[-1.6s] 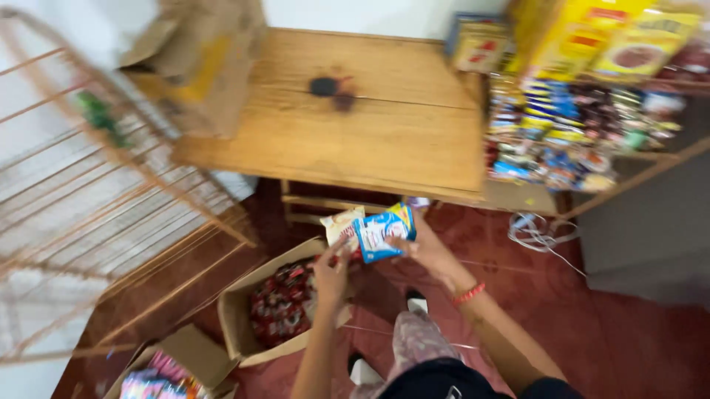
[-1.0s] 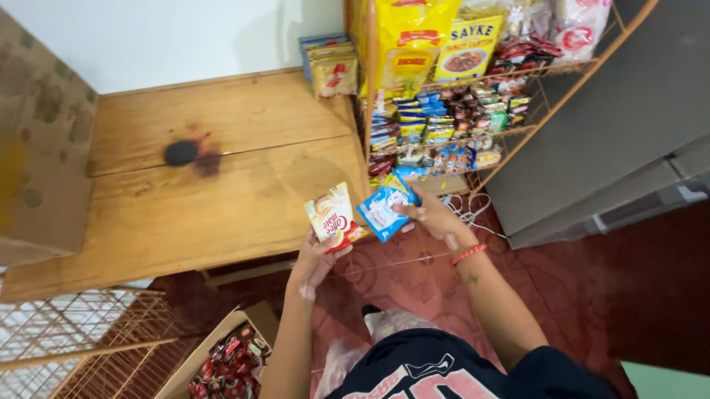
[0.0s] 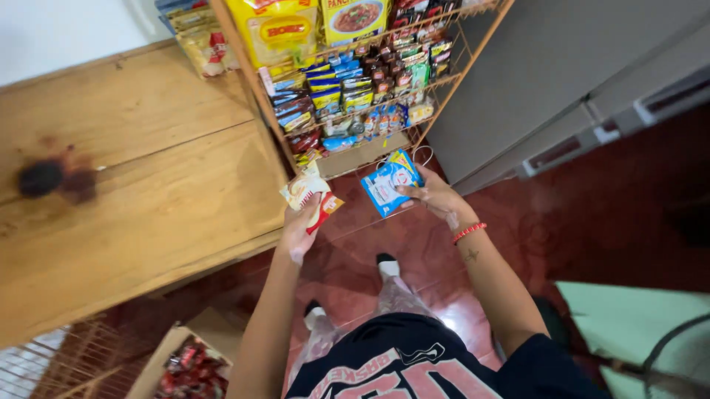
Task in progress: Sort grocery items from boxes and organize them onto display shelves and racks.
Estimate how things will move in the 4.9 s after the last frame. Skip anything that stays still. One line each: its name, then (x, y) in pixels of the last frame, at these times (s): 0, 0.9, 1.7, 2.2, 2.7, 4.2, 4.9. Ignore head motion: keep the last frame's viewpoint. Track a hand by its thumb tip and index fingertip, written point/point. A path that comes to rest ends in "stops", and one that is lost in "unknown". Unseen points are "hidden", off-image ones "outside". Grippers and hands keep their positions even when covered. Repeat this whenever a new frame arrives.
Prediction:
blue powdered milk sachet: (393, 183) hidden (361, 74) stops
small Coffee mate sachet: (312, 196) (342, 176) (379, 130) (471, 74) (490, 21) hidden hidden
left hand: (317, 194)/(315, 183) (328, 171)/(333, 169) (374, 121)/(373, 124) (443, 80)/(442, 80) (472, 32)/(466, 20) (466, 47)/(456, 22) (467, 44)/(458, 21)
right hand: (398, 188)/(398, 166) (361, 95)/(342, 82) (390, 127)/(386, 130) (480, 76)/(487, 67) (517, 25)/(516, 4) (474, 26)/(474, 29) (483, 15)/(479, 7)

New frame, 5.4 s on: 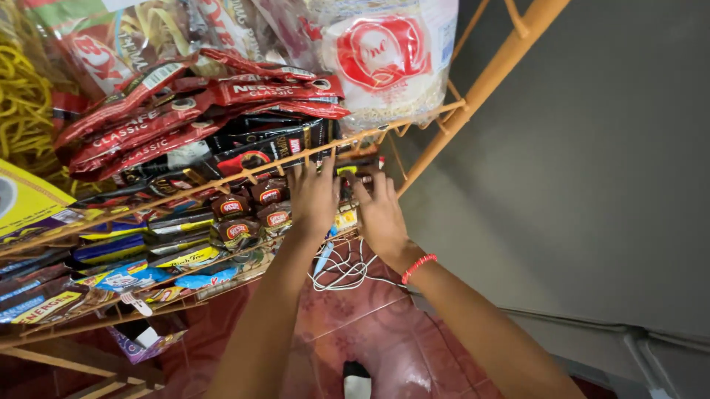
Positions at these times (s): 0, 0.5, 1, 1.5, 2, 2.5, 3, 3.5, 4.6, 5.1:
left hand: (335, 187)/(328, 157) (322, 226)/(323, 196) outside unknown
right hand: (363, 211)/(351, 180) (356, 229)/(339, 190) outside unknown

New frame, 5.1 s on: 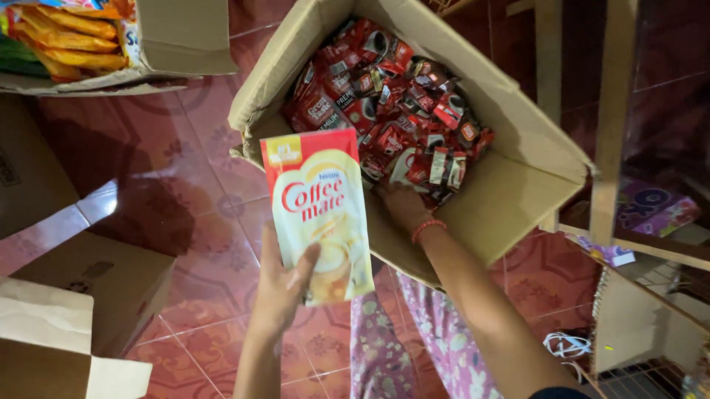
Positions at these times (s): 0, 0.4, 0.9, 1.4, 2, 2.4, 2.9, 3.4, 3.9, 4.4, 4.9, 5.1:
red and cream Coffee mate pouch: (319, 216) (313, 217) (299, 233) (295, 246) hidden hidden hidden hidden hidden hidden hidden hidden
red and cream Coffee mate pouch: (402, 166) (406, 163) (395, 167) (399, 161) (603, 366) hidden hidden hidden hidden hidden outside hidden
left hand: (316, 246)/(299, 225) (323, 244)/(268, 201) (314, 255)/(310, 228) (308, 260)/(310, 239) (313, 307)/(359, 267) unknown
right hand: (384, 200)/(379, 191) (393, 190)/(394, 180) (390, 192)/(380, 182) (395, 198)/(391, 176) outside unknown

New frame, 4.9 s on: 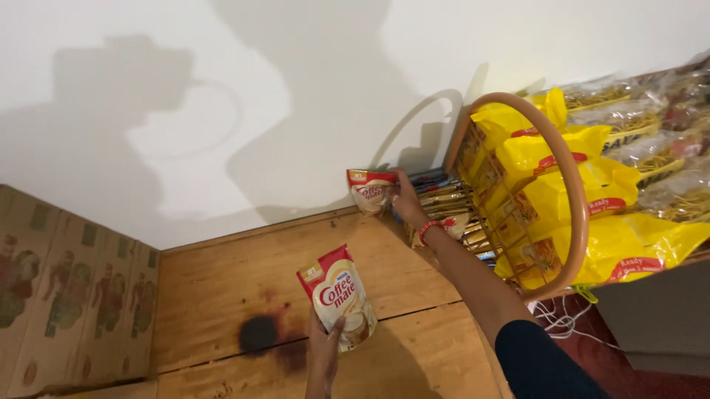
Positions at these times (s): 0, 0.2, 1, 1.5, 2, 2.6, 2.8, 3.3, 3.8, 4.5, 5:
red and cream Coffee mate pouch: (338, 297) (344, 268) (373, 191) (394, 191) stops
red and cream Coffee mate pouch: (373, 191) (361, 186) (381, 164) stops
left hand: (343, 316)/(328, 298) (343, 282)/(344, 277) (379, 226)/(367, 205) (372, 234)/(342, 216) (339, 320)/(336, 301) outside outside outside outside outside outside
right hand: (389, 187)/(387, 173) (377, 189)/(378, 171) (386, 183)/(378, 174) (399, 193)/(394, 174) (331, 308)/(323, 307) outside outside outside outside outside outside

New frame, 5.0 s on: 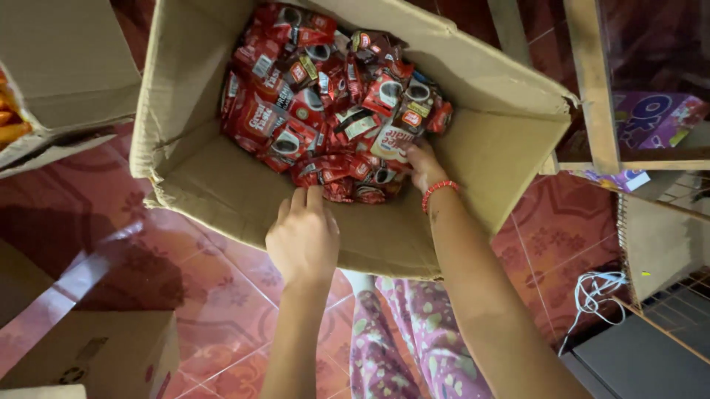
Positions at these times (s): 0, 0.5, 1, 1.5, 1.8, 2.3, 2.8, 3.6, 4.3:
red and cream Coffee mate pouch: (394, 144) (382, 141) (305, 187) (304, 184) (303, 191) (299, 393) hidden hidden hidden
red and cream Coffee mate pouch: hidden hidden hidden hidden (379, 141) (484, 300) hidden hidden hidden
left hand: (321, 206)/(317, 201) (317, 206)/(313, 191) (305, 223)/(305, 202) (304, 220)/(299, 194) (305, 222)/(298, 202) (274, 377)/(270, 383) unknown
right hand: (398, 141)/(400, 135) (382, 139)/(378, 139) (363, 155)/(358, 157) (355, 146)/(355, 146) (377, 172)/(375, 171) (538, 305)/(528, 274) unknown

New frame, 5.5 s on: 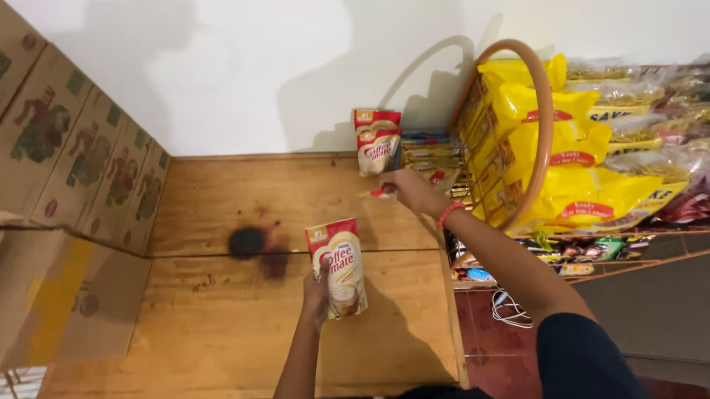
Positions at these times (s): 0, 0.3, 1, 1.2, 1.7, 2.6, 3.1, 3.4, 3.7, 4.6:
red and cream Coffee mate pouch: (338, 268) (343, 250) (365, 196) (381, 187) (392, 158) (392, 157) (404, 155) (404, 155) (404, 155) hidden
red and cream Coffee mate pouch: (379, 192) (377, 171) (394, 132) (394, 132) (394, 132) (394, 132) (394, 132) (394, 132) (394, 132) hidden
left hand: (326, 258)/(338, 262) (329, 254)/(340, 259) (351, 208)/(356, 213) (365, 202)/(371, 206) (384, 203)/(366, 188) (400, 208)/(385, 190) (400, 213)/(389, 194) (396, 212)/(386, 192) (394, 212)/(397, 208) outside
right hand: (394, 191)/(384, 188) (399, 156)/(386, 151) (393, 162)/(381, 154) (387, 183)/(393, 184) (404, 156)/(395, 149) (402, 156)/(404, 147) (416, 157)/(418, 139) (424, 172)/(427, 163) (412, 188)/(417, 181) outside

